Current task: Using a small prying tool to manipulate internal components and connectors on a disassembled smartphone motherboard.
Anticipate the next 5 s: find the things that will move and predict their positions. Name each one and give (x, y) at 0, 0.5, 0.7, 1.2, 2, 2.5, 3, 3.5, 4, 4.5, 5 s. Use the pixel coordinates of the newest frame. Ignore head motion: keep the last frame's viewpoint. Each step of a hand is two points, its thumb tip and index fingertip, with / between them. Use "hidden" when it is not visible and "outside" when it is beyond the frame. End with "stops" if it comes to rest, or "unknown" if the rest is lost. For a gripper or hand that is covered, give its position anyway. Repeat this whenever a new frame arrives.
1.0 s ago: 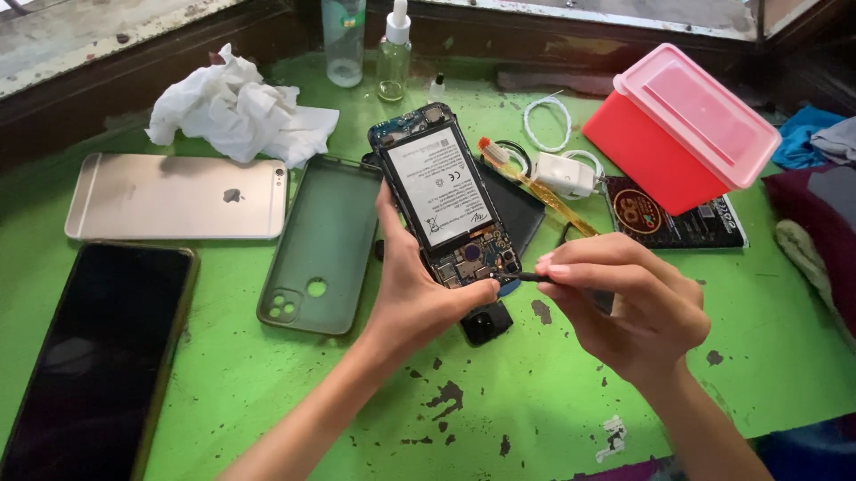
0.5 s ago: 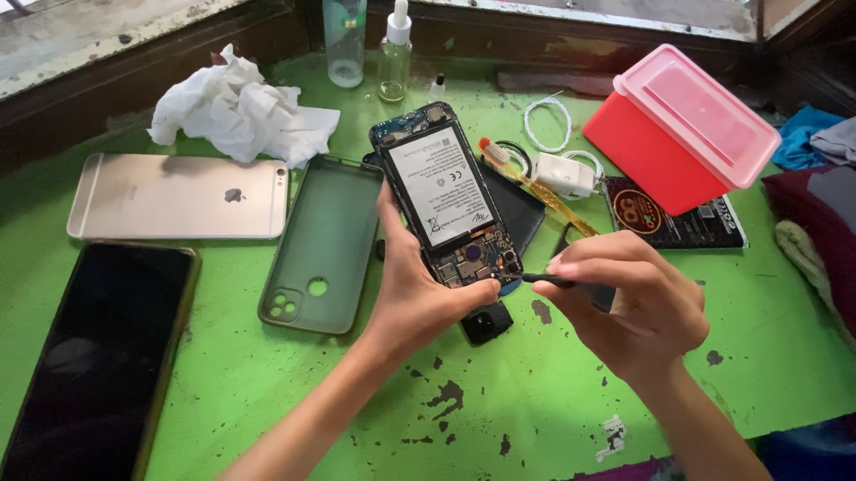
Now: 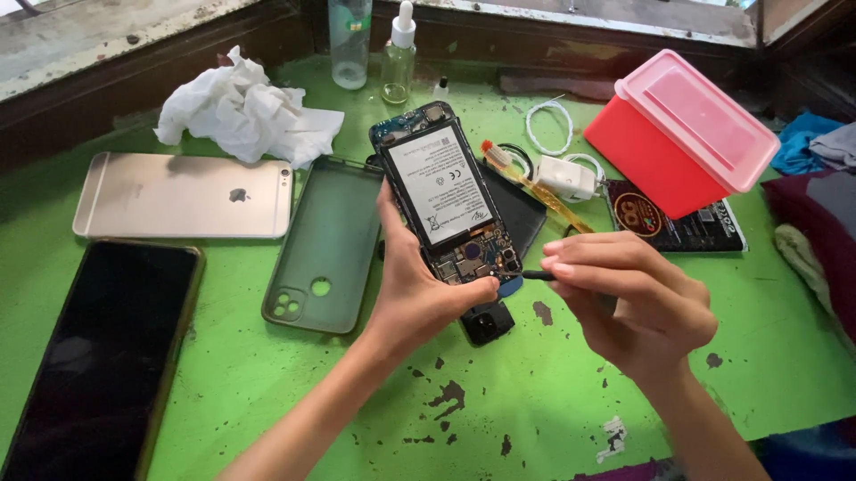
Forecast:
small black precision screwdriver: (540, 275) (542, 280) (542, 280) (544, 287) (543, 275) (565, 265) (547, 270) (546, 271) (546, 271) (538, 276) (541, 282)
right hand: (553, 276)/(559, 274) (545, 282)/(565, 277) (540, 284)/(571, 276) (534, 300)/(574, 286) (535, 294)/(570, 274) (592, 278)/(604, 261) (569, 278)/(573, 267) (570, 280)/(573, 268) (570, 277)/(571, 269) (562, 283)/(555, 278) (540, 292)/(556, 278)

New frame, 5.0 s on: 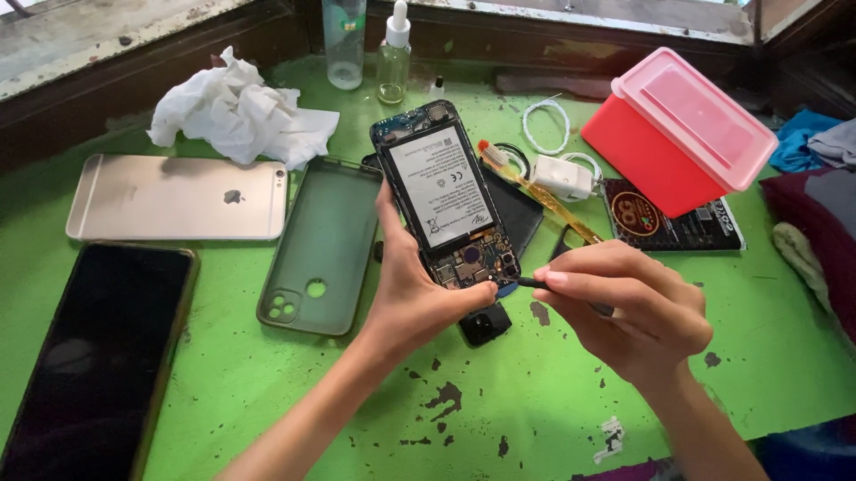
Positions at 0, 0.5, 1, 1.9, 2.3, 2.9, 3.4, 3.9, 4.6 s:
opened smartphone with exposed battery: (444, 196) (444, 195) (437, 191) (441, 193) (435, 189) (439, 189) (438, 189) (425, 181) (416, 184)
small black precision screwdriver: (536, 283) (538, 283) (535, 276) (538, 280) (533, 279) (539, 288) (536, 285) (552, 200) (515, 222)
left hand: (493, 279)/(403, 166) (494, 278)/(404, 166) (494, 274)/(399, 164) (494, 277)/(413, 166) (494, 271)/(400, 163) (491, 274)/(398, 164) (491, 273)/(398, 160) (472, 258)/(395, 152) (375, 182)/(369, 141)
right hand: (535, 293)/(552, 279) (530, 294)/(562, 280) (552, 279)/(560, 280) (538, 290)/(562, 280) (544, 284)/(556, 279) (530, 291)/(567, 289) (528, 296)/(557, 284) (544, 207)/(556, 182) (502, 233)/(507, 223)

